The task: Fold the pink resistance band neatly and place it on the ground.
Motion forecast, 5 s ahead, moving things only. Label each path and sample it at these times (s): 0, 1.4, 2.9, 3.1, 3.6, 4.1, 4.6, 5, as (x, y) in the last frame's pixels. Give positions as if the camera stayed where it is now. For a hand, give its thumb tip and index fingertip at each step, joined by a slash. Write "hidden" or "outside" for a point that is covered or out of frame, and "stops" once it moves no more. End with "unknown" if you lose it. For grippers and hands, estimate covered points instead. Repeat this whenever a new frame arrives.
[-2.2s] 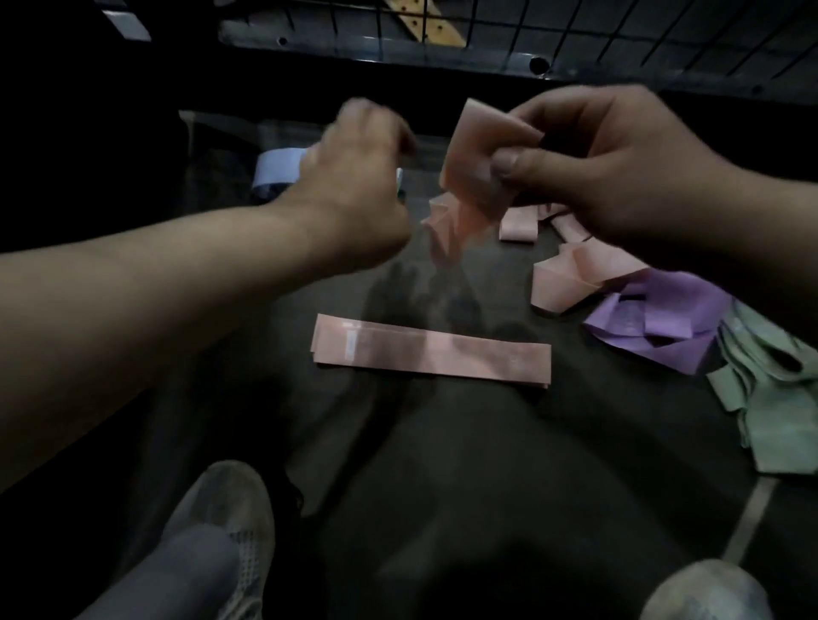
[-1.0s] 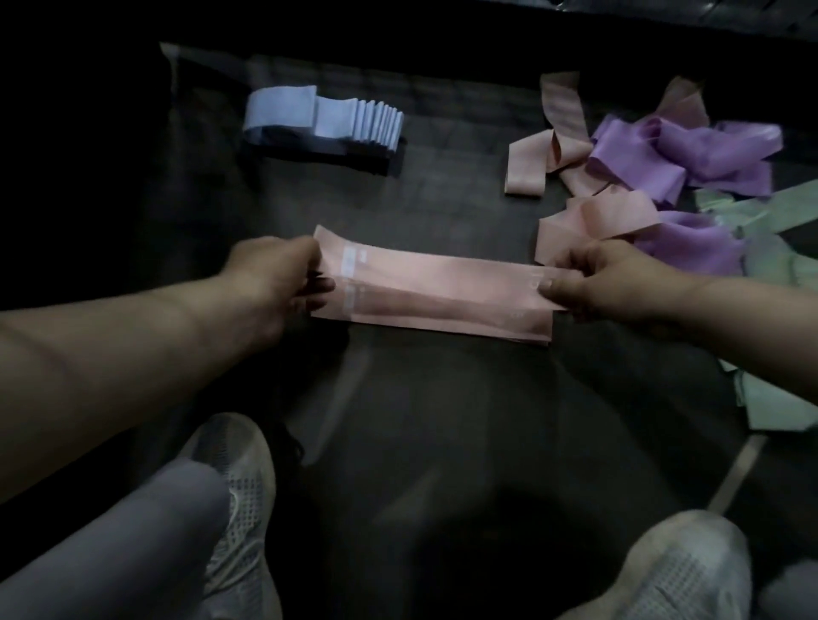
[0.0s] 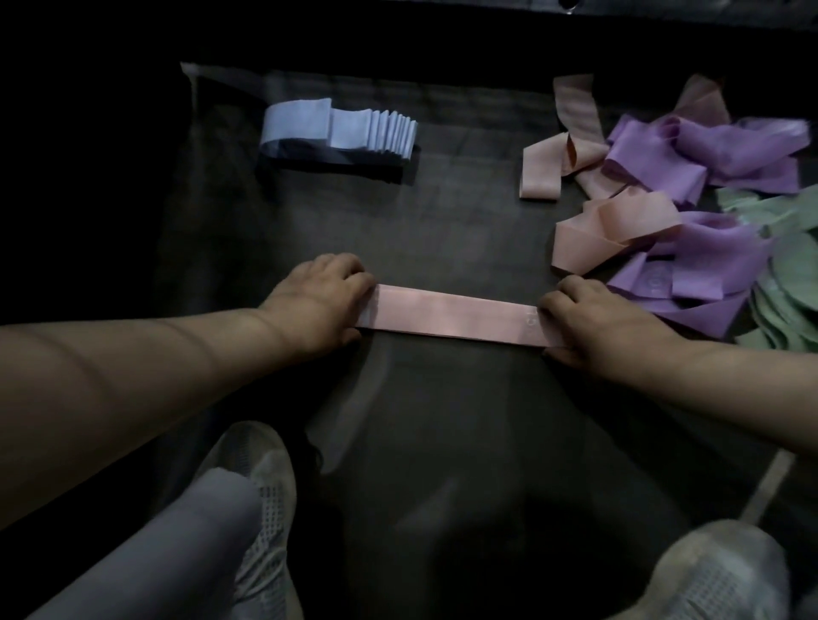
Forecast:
pink resistance band: (613, 225) (613, 225) (600, 110) (578, 127) (542, 145) (572, 88) (599, 89) (507, 160)
left hand: (364, 330)/(374, 275) (343, 290)/(336, 301) (534, 157)/(558, 98) (531, 150)/(534, 139) (531, 114)/(539, 113) (528, 155)/(555, 99) (468, 216)/(473, 208) (538, 64)/(538, 157)
right hand: (545, 355)/(544, 309) (541, 320)/(568, 317) (612, 122)/(588, 39) (634, 99)/(585, 34) (559, 131)/(576, 70) (595, 24)/(580, 48) outside (524, 158)/(503, 162)

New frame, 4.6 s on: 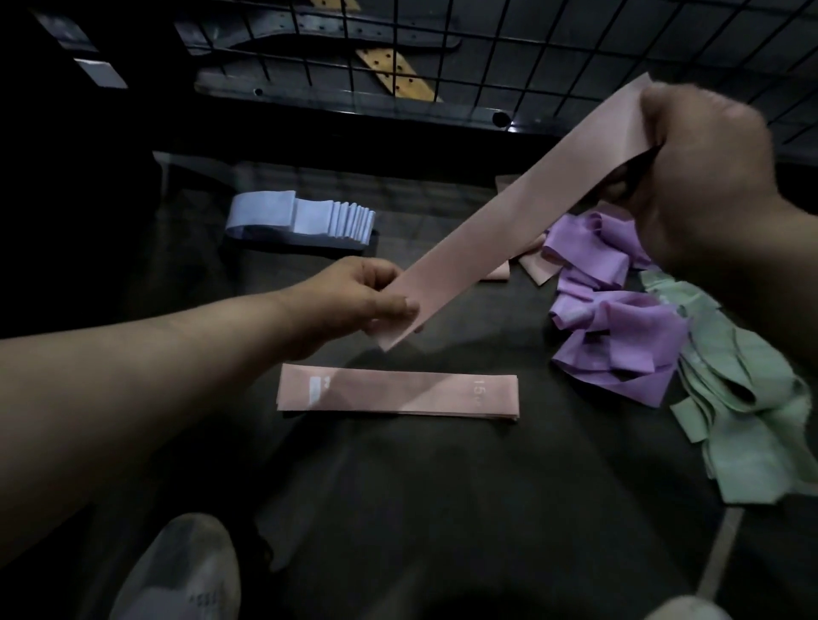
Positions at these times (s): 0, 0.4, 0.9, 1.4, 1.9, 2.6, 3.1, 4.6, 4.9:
pink resistance band: (514, 217) (437, 278) (453, 263) (403, 378) (398, 405) (400, 403) (394, 408) (396, 396) (396, 396)
pink resistance band: (498, 270) (498, 270) (498, 270) (498, 270) (498, 270) (498, 270) (498, 270) (498, 270) (486, 234)
left hand: (416, 308)/(421, 299) (463, 197)/(471, 263) (382, 201)/(419, 173) (296, 371)/(302, 348) (298, 382)/(296, 362) (301, 422)/(315, 355) (293, 377)/(273, 349) (401, 347)/(394, 305) (444, 281)/(445, 225)
right hand: (644, 88)/(610, 105) (459, 264)/(441, 267) (464, 315)/(464, 294) (502, 371)/(502, 361) (508, 395)/(501, 371) (498, 430)/(493, 376) (485, 417)/(499, 365) (503, 297)/(493, 265) (508, 237)/(512, 220)

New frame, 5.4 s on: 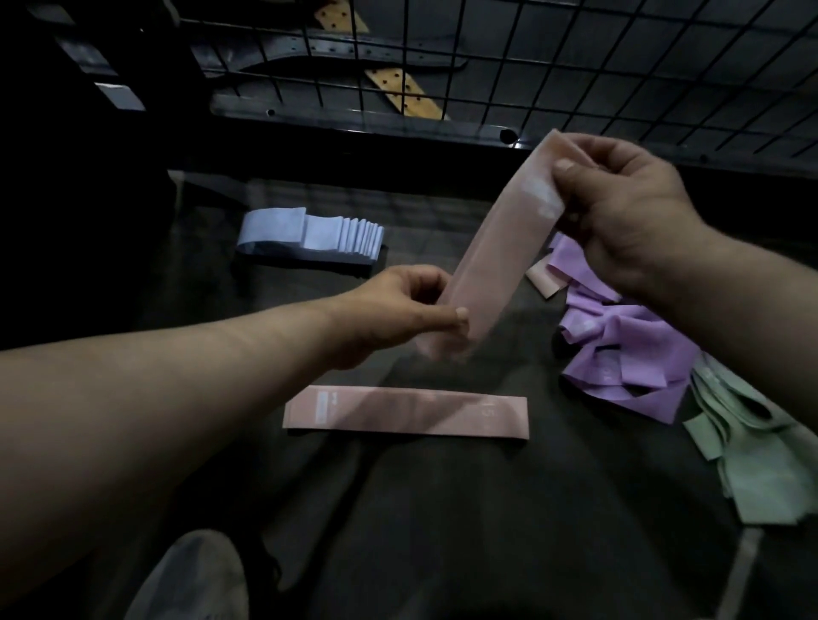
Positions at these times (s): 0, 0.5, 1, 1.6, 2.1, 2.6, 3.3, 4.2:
pink resistance band: (502, 249) (495, 274) (444, 322) (456, 315) (499, 262) (506, 256) (503, 301) (472, 306)
left hand: (465, 319)/(466, 308) (423, 317)/(428, 306) (436, 312)/(452, 305) (416, 313)/(411, 294) (452, 331)/(472, 310) (423, 311)/(430, 305) (402, 324)/(432, 331) (379, 331)/(372, 304)
right hand: (554, 167)/(557, 144) (594, 202)/(589, 194) (456, 322)/(462, 315) (499, 274)/(480, 257) (542, 155)/(540, 146) (586, 148)/(584, 150) (559, 253)/(564, 245) (568, 286)/(567, 281)

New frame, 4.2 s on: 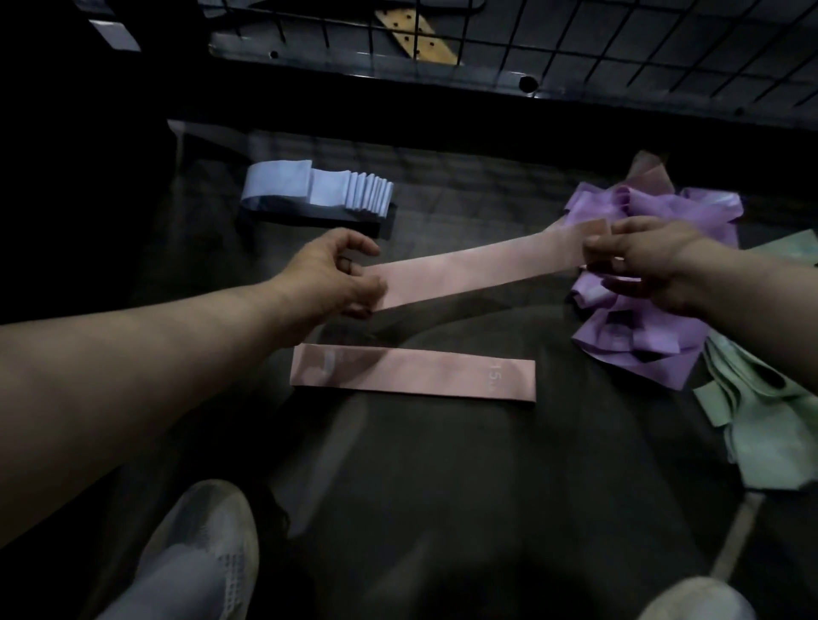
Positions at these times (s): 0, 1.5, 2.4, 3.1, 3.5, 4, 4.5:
pink resistance band: (483, 266) (471, 269) (474, 277) (457, 291) (452, 293) (425, 352) (422, 376)
left hand: (386, 288)/(380, 260) (353, 268)/(346, 232) (363, 268)/(368, 262) (348, 286)/(350, 248) (329, 300)/(348, 278) (301, 353)/(302, 338) (289, 368)/(294, 356)
right hand: (584, 246)/(583, 239) (577, 259)/(589, 234) (577, 265)/(569, 260) (543, 291)/(539, 283) (552, 293)/(542, 283) (537, 345)/(537, 346) (526, 373)/(537, 361)

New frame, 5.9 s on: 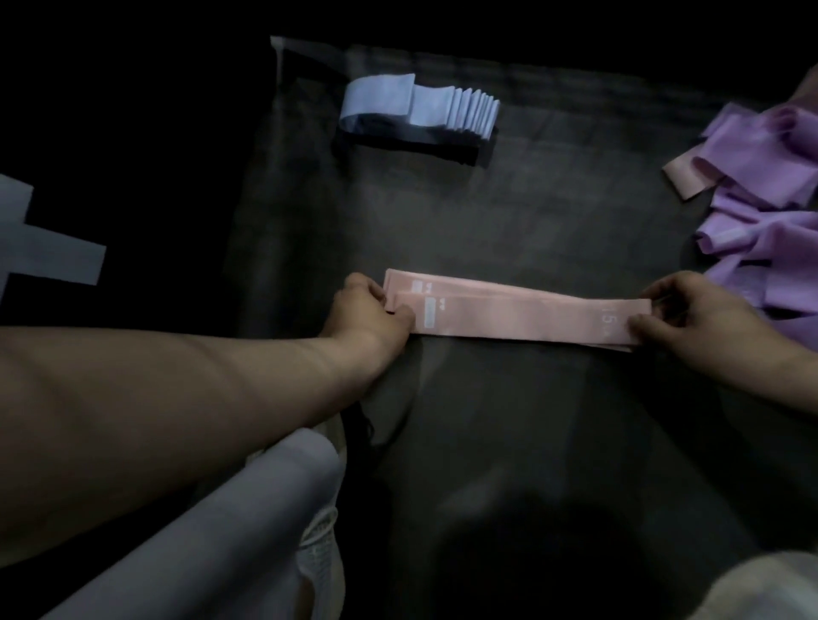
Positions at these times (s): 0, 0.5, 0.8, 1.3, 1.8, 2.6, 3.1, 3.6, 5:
pink resistance band: (521, 318) (516, 311) (521, 314) (517, 309) (507, 306) (504, 305) (516, 306) (508, 310) (508, 310)
pink resistance band: (688, 173) (688, 173) (688, 173) (688, 173) (688, 173) (688, 173) (688, 173) (688, 173) (727, 68)
left hand: (402, 306)/(381, 299) (403, 294)/(384, 284) (430, 330)/(434, 259) (415, 318)/(424, 263) (410, 312)/(417, 269) (396, 282)/(379, 276) (426, 309)/(412, 289) (518, 270)/(498, 255) (640, 174)/(642, 162)
right hand: (631, 324)/(643, 305) (626, 324)/(637, 302) (612, 376)/(615, 300) (610, 365)/(611, 302) (611, 350)/(606, 300) (620, 318)/(645, 325) (601, 339)/(600, 296) (660, 203)/(666, 176) outside

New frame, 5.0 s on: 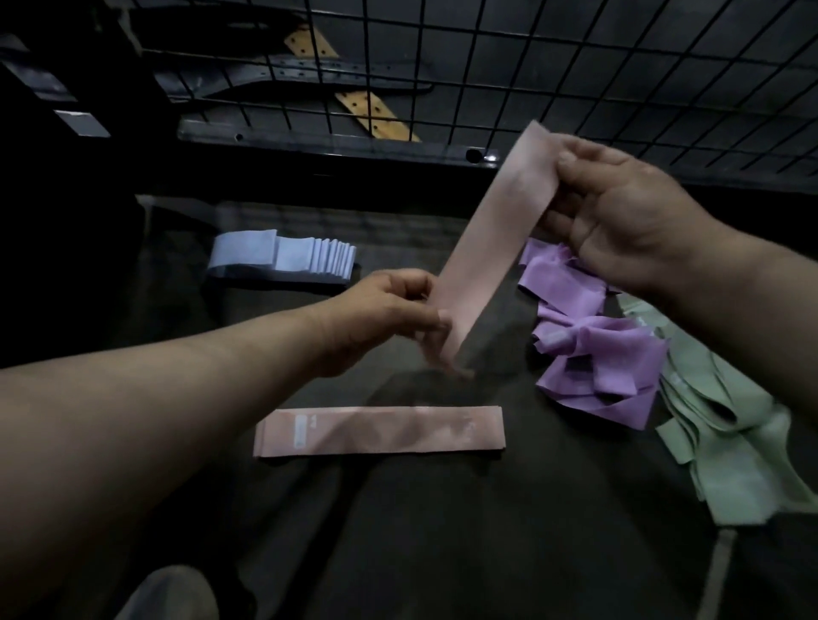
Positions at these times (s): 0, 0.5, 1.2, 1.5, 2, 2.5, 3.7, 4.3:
pink resistance band: (492, 243) (478, 260) (425, 336) (393, 411) (388, 420) (389, 418) (397, 418) (406, 418)
left hand: (447, 325)/(453, 309) (378, 326)/(374, 321) (286, 361)/(283, 350) (258, 434)/(263, 425) (270, 431)/(260, 424) (305, 478)/(302, 391) (272, 424)/(260, 422) (270, 417)/(251, 403)
right hand: (551, 160)/(539, 143) (593, 182)/(583, 169) (529, 345)/(508, 308) (496, 420)/(472, 400) (487, 431)/(470, 411) (473, 478)/(459, 396) (492, 425)/(506, 433) (480, 440)/(506, 408)

